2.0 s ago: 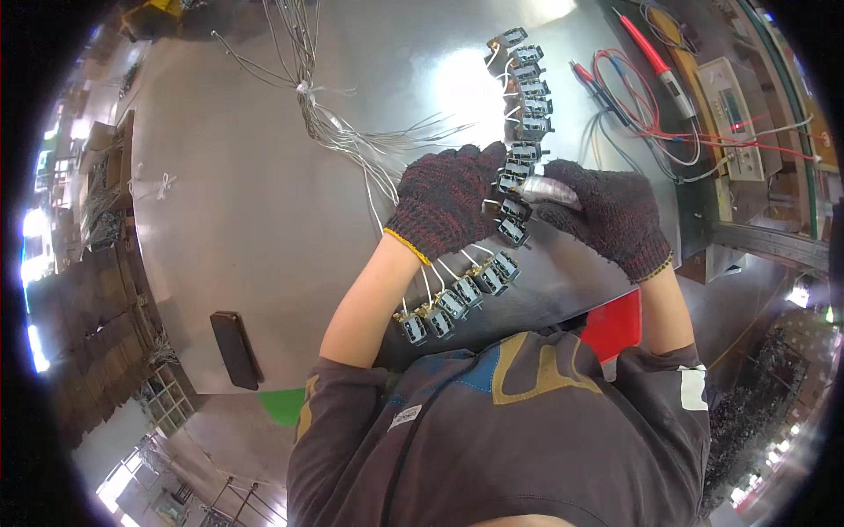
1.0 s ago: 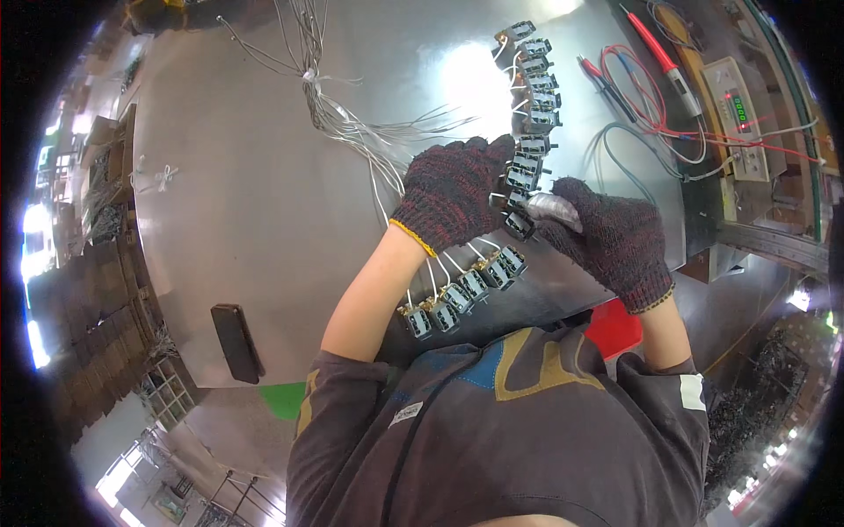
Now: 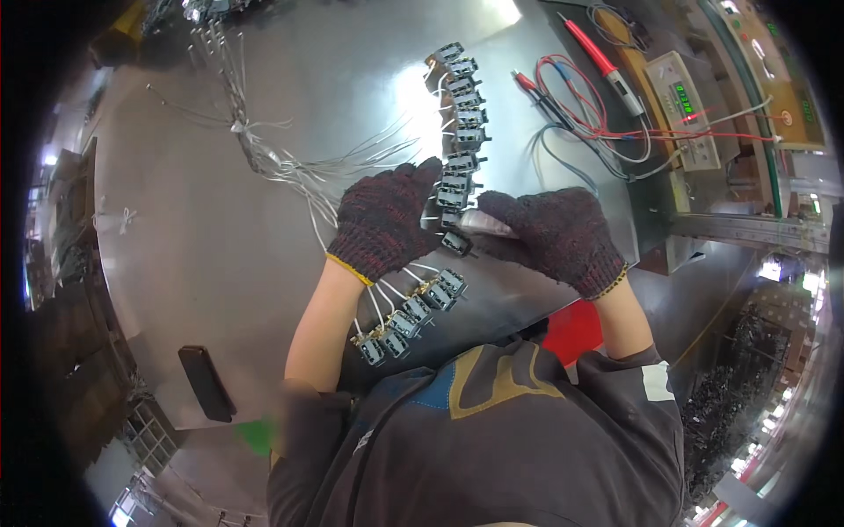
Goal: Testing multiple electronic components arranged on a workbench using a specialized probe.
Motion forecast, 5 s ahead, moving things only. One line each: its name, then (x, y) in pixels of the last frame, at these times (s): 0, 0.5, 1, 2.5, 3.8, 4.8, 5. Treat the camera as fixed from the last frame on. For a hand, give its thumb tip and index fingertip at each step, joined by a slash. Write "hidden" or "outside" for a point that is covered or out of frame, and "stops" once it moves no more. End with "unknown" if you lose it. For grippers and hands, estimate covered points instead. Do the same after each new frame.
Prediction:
white tape-wrapped test probe with grey cable: (487, 223) (491, 222) (488, 220) (505, 252) (522, 240) (517, 230) (516, 228)
tied bundle of metal switch components with long silver wires: (332, 178) (336, 174) (334, 175) (332, 174) (371, 184) (371, 192) (372, 192)
left hand: (437, 233)/(428, 163) (437, 233)/(432, 161) (440, 235)/(429, 166) (441, 213)/(432, 145) (441, 323)/(458, 241) (448, 318)/(465, 228) (451, 316)/(470, 226)
right hand: (487, 238)/(491, 203) (489, 239)/(494, 201) (489, 236)/(489, 201) (497, 260)/(511, 231) (518, 252)/(526, 228) (514, 245)/(517, 211) (518, 244)/(516, 208)

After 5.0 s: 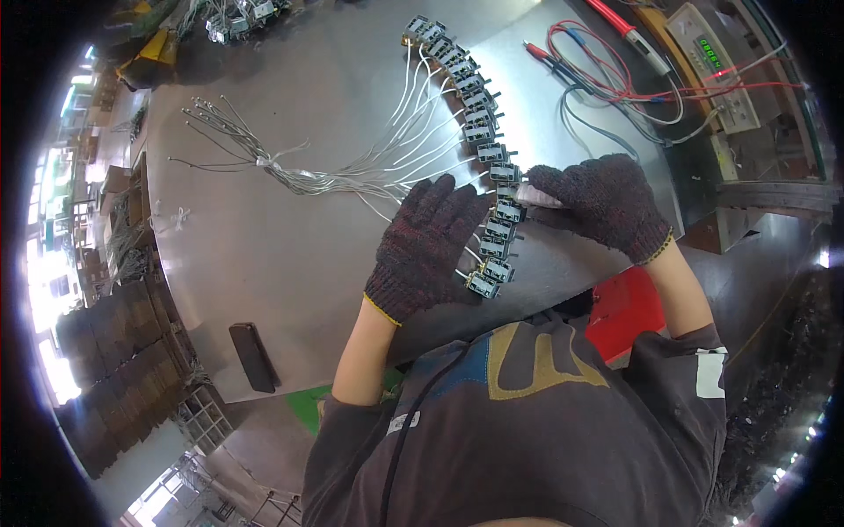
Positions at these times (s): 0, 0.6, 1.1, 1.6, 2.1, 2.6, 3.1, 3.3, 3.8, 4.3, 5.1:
white tape-wrapped test probe with grey cable: (538, 196) (540, 192) (542, 185) (532, 193) (529, 195) (549, 198) (555, 215) (554, 214) (548, 211) (553, 222) (540, 228)
right hand: (542, 213)/(536, 176) (536, 207)/(541, 175) (538, 198)/(548, 171) (532, 209)/(539, 179) (538, 211)/(538, 178) (553, 218)/(554, 179) (549, 235)/(559, 196) (548, 235)/(558, 197) (540, 227)/(545, 194) (543, 242)/(550, 203) (535, 247)/(534, 209)

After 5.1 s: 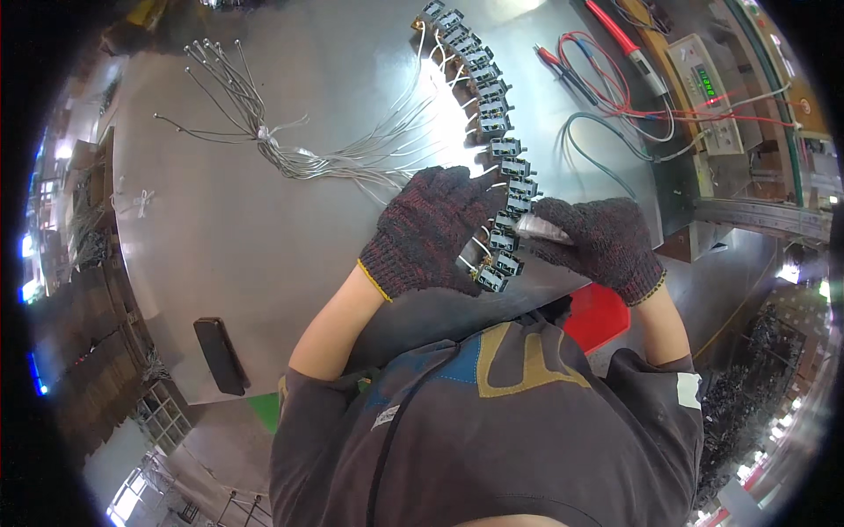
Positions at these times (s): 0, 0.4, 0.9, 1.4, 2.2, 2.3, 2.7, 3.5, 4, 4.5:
white tape-wrapped test probe with grey cable: (543, 229) (542, 229) (542, 244) (540, 245) (559, 244) (558, 245) (556, 245) (551, 248) (540, 264) (544, 263)
left hand: (476, 283)/(505, 189) (474, 287)/(506, 192) (476, 282)/(504, 190) (476, 282)/(504, 190) (493, 263)/(508, 169) stops
right hand: (536, 247)/(539, 211) (539, 248)/(540, 210) (534, 262)/(542, 225) (533, 264)/(536, 225) (557, 259)/(566, 227) (556, 261)/(565, 226) (553, 263)/(559, 225) (555, 266)/(560, 225) (539, 282)/(550, 244) (541, 283)/(548, 242)

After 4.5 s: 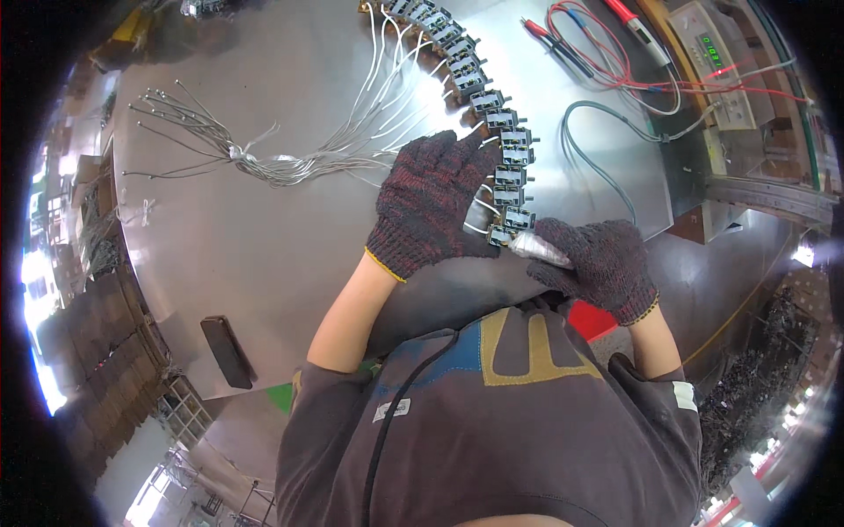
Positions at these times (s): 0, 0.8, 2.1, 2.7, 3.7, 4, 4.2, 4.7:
white tape-wrapped test probe with grey cable: (539, 248) (598, 227) hidden hidden (608, 173) stops
tied bundle of metal switch components with long silver wires: (372, 146) (374, 149) (372, 121) (380, 172) (412, 184) (418, 172) (412, 178) (415, 168)
left hand: (488, 245)/(497, 148) (484, 254)/(489, 174) (249, 97)/(256, 100) (314, 67)/(313, 64) (348, 64)/(345, 54) (364, 59)/(355, 50) (364, 51)/(361, 41) (362, 56)/(364, 45)
right hand: (535, 270)/(541, 226) (587, 247)/(598, 213) (366, 12)/(370, 3) (454, 67)/(470, 29) (230, 108)/(258, 90) (251, 21)/(270, 19) outside (379, 24)/outside

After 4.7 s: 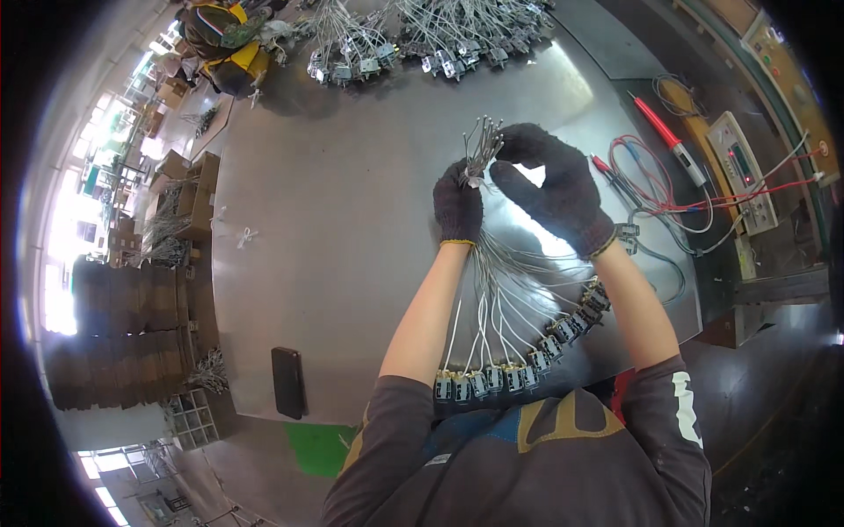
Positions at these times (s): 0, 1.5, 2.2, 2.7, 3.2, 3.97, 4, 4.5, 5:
left hand: (468, 173)/(471, 164) (439, 176)/(458, 161) (443, 170)/(456, 153) (457, 180)/(459, 169) (442, 176)/(450, 158) (461, 170)/(468, 164) (458, 170)/(466, 164) (459, 181)/(466, 178) (463, 175)/(463, 164)
right hand: (497, 166)/(499, 138) (426, 195)/(420, 174) (403, 199)/(403, 185) (419, 178)/(415, 163) (412, 191)/(408, 171) (451, 169)/(453, 149) (450, 171)/(452, 150) (475, 167)/(477, 159) (458, 172)/(455, 150)

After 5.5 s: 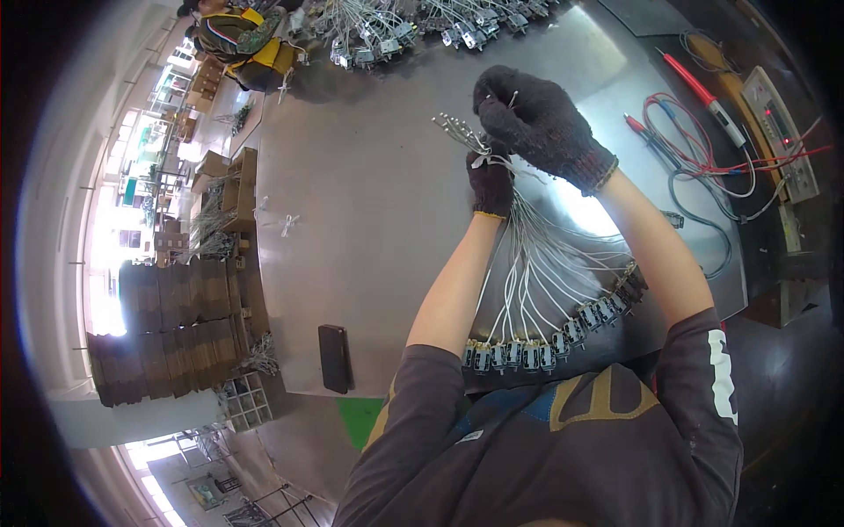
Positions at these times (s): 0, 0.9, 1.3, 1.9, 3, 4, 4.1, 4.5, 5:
left hand: (487, 139)/(494, 153) (485, 142)/(491, 141) (496, 144)/(499, 139) (494, 140)/(503, 136) (521, 148)/(510, 128) (511, 139)/(515, 132) (514, 139)/(517, 132) (516, 136)/(520, 135) (513, 139)/(518, 142)
right hand: (474, 106)/(474, 97) (477, 146)/(474, 132) (474, 139)/(467, 123) (457, 132)/(444, 108) (409, 181)/(419, 162) (516, 144)/(486, 111) (522, 136)/(493, 101) (524, 107)/(510, 80) (526, 140)/(520, 114)

